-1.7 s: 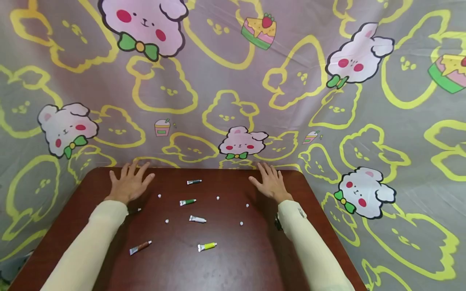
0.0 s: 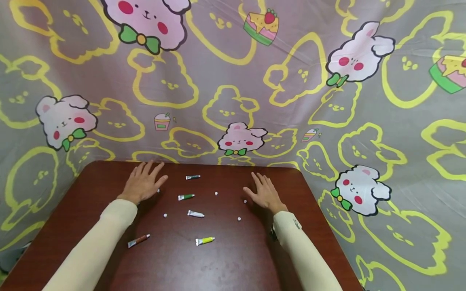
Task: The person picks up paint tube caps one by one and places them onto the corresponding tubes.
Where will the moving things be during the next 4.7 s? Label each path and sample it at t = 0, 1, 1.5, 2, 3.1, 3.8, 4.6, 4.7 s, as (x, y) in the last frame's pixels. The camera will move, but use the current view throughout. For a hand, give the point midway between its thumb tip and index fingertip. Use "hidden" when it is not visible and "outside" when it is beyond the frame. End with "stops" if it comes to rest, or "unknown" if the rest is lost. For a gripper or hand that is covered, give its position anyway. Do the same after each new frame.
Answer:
right hand: (248, 181) (241, 190) (236, 193) (235, 196) (235, 202) (236, 208) (236, 215) (236, 217)

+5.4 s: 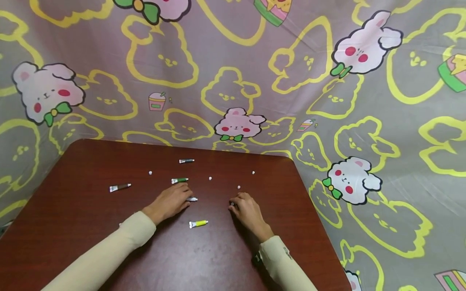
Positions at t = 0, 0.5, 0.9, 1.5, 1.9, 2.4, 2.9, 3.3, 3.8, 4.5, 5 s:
white paint tube: (191, 199) (192, 199) (193, 199) (194, 200) (195, 197) (197, 197) (199, 197) (201, 197) (201, 197) (201, 200) (202, 201)
small white cap: (232, 204) hidden hidden hidden hidden (223, 197) (218, 198) (218, 198) (214, 199) (211, 200) (209, 201)
left hand: (189, 201) (189, 199) (189, 199) (189, 200) (191, 198) (193, 198) (195, 198) (197, 198) (197, 199) (197, 201) (198, 202)
right hand: (229, 205) (230, 205) (230, 206) (228, 203) (225, 200) (221, 199) (215, 199) (215, 200) (212, 201) (209, 202) (207, 204)

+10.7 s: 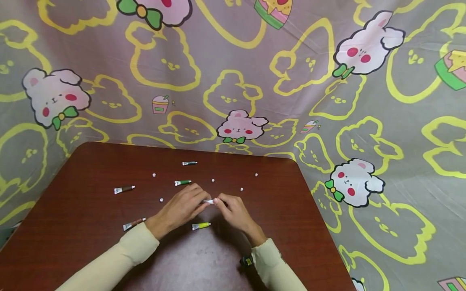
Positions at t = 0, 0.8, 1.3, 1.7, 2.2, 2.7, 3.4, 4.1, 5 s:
white paint tube: (208, 201) (207, 201) (206, 202) (206, 204) (204, 205) (203, 208) (201, 211) stops
small white cap: (213, 201) (214, 200) (213, 203) (211, 205) (209, 205) (208, 208) (206, 211) stops
left hand: (208, 203) (207, 202) (205, 204) (203, 206) (202, 206) (201, 209) (199, 212) (199, 213) (201, 229)
right hand: (217, 205) (216, 205) (221, 205) (227, 202) (230, 198) (234, 196) (237, 192) (241, 191) (241, 190)

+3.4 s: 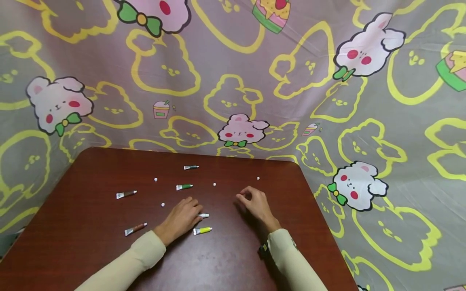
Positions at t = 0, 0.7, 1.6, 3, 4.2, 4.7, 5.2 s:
yellow paint tube: (203, 230) (203, 230) (203, 230) (204, 227) (202, 216) (200, 214) (200, 212)
small white cap: hidden hidden hidden hidden (235, 197) (230, 200) (224, 204)
left hand: (200, 216) (200, 217) (202, 234) (202, 227) (199, 218) (197, 215) (196, 214)
right hand: (238, 196) (242, 195) (243, 193) (241, 195) (233, 199) (228, 201) (222, 205)

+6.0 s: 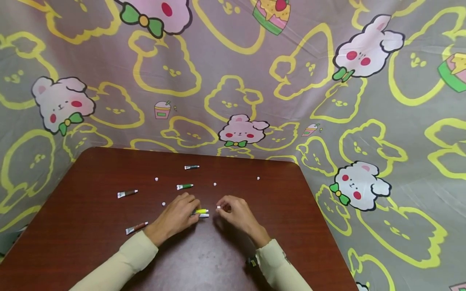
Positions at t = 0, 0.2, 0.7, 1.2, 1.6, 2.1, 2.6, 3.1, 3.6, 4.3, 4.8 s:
right hand: (217, 209) (215, 211) (213, 212) stops

